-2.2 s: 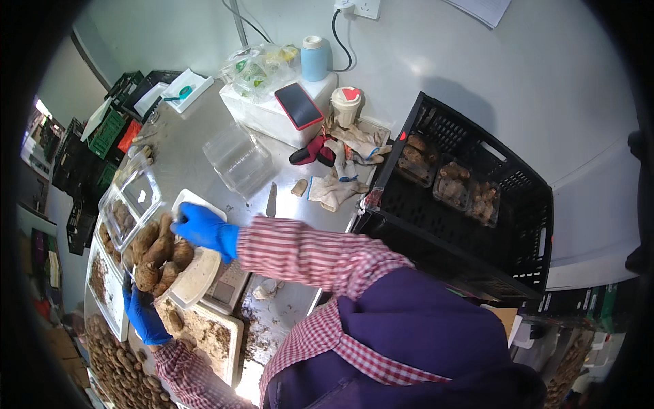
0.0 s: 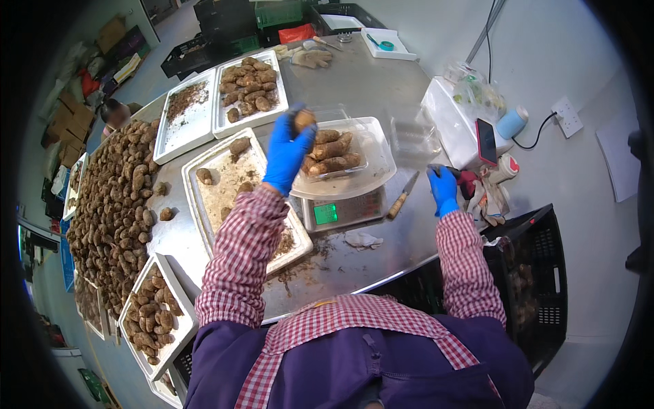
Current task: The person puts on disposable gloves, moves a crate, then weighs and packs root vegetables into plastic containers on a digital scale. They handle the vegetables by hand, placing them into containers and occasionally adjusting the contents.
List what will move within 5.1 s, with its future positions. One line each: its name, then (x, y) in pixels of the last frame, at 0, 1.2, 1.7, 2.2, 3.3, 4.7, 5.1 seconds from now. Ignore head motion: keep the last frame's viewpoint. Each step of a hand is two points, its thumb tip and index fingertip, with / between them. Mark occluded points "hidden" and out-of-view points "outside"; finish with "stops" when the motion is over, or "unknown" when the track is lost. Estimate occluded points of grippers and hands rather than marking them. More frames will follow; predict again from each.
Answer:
clear plastic clamshell container: hidden (403, 140) (419, 136) (412, 208) (417, 202) stops
knife with wooden handle: (403, 196) (403, 194) (350, 251) hidden (339, 259) stops
brown taro root: (304, 121) hidden hidden (360, 247) (431, 208) stops
left hand: (314, 137)/(308, 115) (406, 215)/(399, 211) (352, 277)/(347, 266) (371, 251)/(366, 234) (405, 246)/(400, 241) (369, 242)/(375, 231) (368, 242)/(372, 232)
right hand: (424, 168)/(427, 169) (417, 137)/(417, 137) (440, 141)/(443, 141) (419, 235)/(416, 232) (466, 216)/(462, 216) (467, 126)/(480, 125) (470, 128)/(484, 130)

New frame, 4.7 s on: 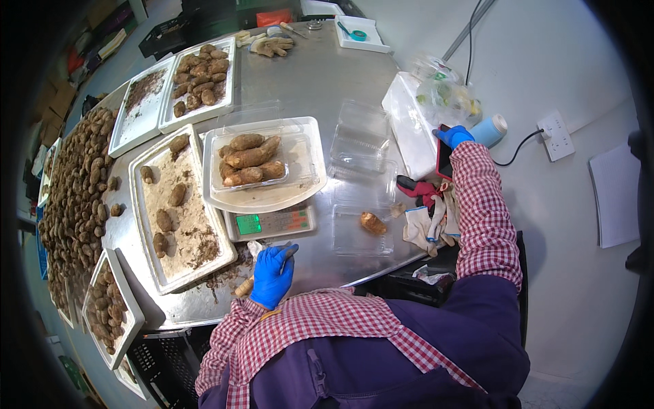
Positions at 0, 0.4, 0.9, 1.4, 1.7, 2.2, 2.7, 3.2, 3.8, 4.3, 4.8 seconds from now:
knife with wooden handle: (257, 277) (257, 277) (257, 277) (257, 277) (260, 272) (260, 274) (264, 269) (243, 284) (288, 280) (294, 274) (275, 277)
dirty white foam tray with a few taro: (180, 210) (180, 210) (180, 210) (180, 210) (180, 210) (180, 210) (180, 210) (180, 210) (180, 210) (164, 234) (167, 234)
left hand: (292, 259)/(297, 248) (291, 258)/(295, 249) (289, 258)/(295, 249) (290, 261)/(295, 250) (269, 280)/(273, 269) (255, 291)/(258, 281) (263, 275)/(260, 268) (243, 297)/(242, 285) (216, 275)/(210, 257) (172, 306)/(171, 294) (213, 312)/(216, 302)
right hand: (433, 131)/(450, 130) (437, 133)/(454, 136) (437, 134)/(455, 135) (442, 131)/(459, 132) (443, 129)/(458, 132) (448, 120)/(469, 116) (511, 63)/(505, 44) (324, 229)/(317, 222) (308, 280)/(300, 271) (295, 280)/(300, 280) (276, 284)/(280, 282)

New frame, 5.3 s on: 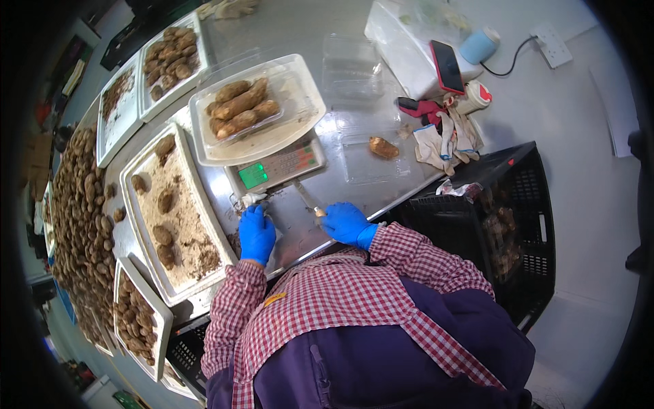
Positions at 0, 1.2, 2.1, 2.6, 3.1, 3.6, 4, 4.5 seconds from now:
clear plastic clamshell container of taro: (243, 107) (243, 107) (243, 107) (243, 107) (243, 107) (243, 107) (246, 107) (251, 119)
knife with wooden handle: (315, 207) (336, 188) stops
crumpled white tissue: (251, 201) (240, 221) stops
left hand: (268, 221)/(271, 211) (289, 242)/(294, 232) (287, 219)/(294, 211) (278, 217)/(284, 208) (252, 214)/(255, 203) (225, 198)/(223, 186) (221, 140)/(213, 125) (217, 160)/(203, 144)
right hand: (326, 226)/(327, 224) (336, 233)/(338, 239) (361, 190)/(361, 178) (395, 128)/(397, 118) (311, 64)/(339, 3) (347, 76)/(339, 74) (292, 105)/(297, 115) (283, 91)/(284, 86)

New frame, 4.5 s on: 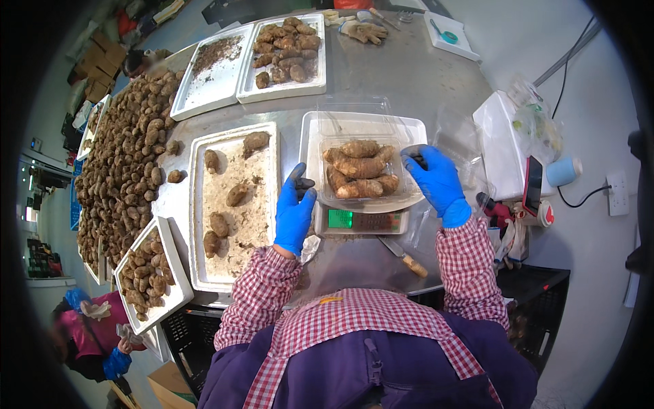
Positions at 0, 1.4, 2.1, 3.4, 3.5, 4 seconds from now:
brown taro root: hidden (449, 232) (462, 221) (360, 168) stops
left hand: (315, 192)/(305, 167) (333, 250)/(342, 239) (333, 270)/(341, 261) (335, 268)/(344, 256) stops
right hand: (406, 162)/(407, 155) (455, 238)/(460, 240) (453, 229)/(466, 225) (441, 170)/(442, 161) (440, 170)/(440, 160) (428, 166)/(428, 157)

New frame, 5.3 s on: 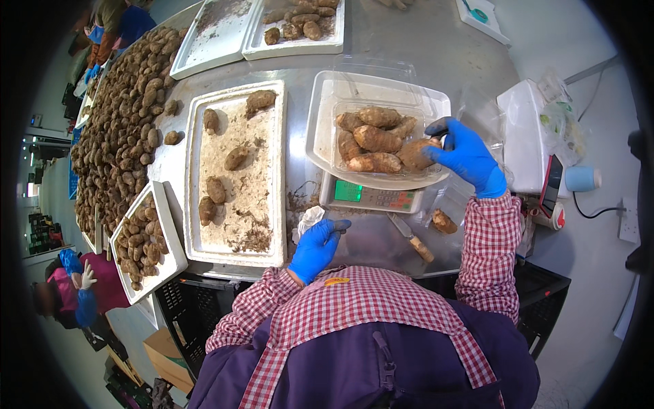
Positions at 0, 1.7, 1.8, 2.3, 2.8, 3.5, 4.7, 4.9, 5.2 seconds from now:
brown taro root: (443, 222) (444, 212) (447, 212) (415, 137) (409, 150) stops
brown taro root: (417, 153) (460, 205) stops
right hand: (428, 151)/(430, 133) (435, 222)/(450, 218) (437, 220)/(451, 216) (404, 148)/(427, 136) (460, 148)/(470, 141) (457, 154)/(462, 146) (390, 149)/(390, 127) (398, 148)/(394, 133) (405, 118)/(399, 102)

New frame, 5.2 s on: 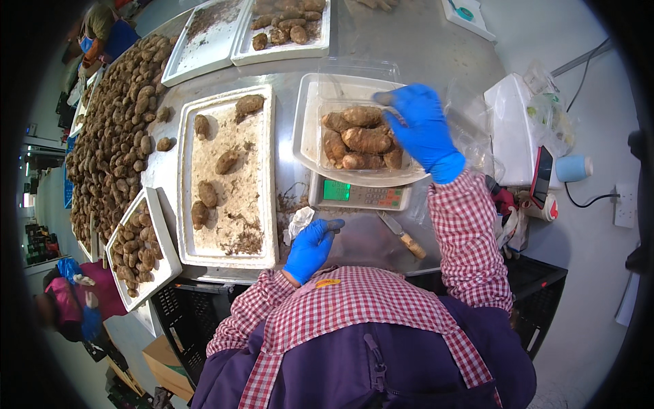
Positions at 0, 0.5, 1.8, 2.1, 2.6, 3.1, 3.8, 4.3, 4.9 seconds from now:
brown taro root: (393, 115) (393, 100) hidden hidden (460, 225) (450, 226) (436, 226) stops
dirty white foam tray with a few taro: (228, 177) (228, 177) (228, 177) (228, 180) (228, 177) (229, 175) (242, 177) (238, 171) (240, 178)
left hand: (331, 234)/(339, 224) (329, 230)/(337, 222) (312, 237)/(318, 226) (264, 247)/(266, 237) (282, 252)/(271, 231) (284, 240)/(271, 213) (306, 244)/(290, 215) (291, 236)/(284, 218) (278, 265)/(277, 251)
right hand: (389, 115)/(383, 100) (401, 91)/(399, 86) (458, 196)/(463, 198) (465, 201)/(462, 204) (465, 211)/(461, 211) (465, 206)/(464, 207) (442, 188)/(477, 165) (391, 215)/(385, 204) (338, 243)/(332, 238)

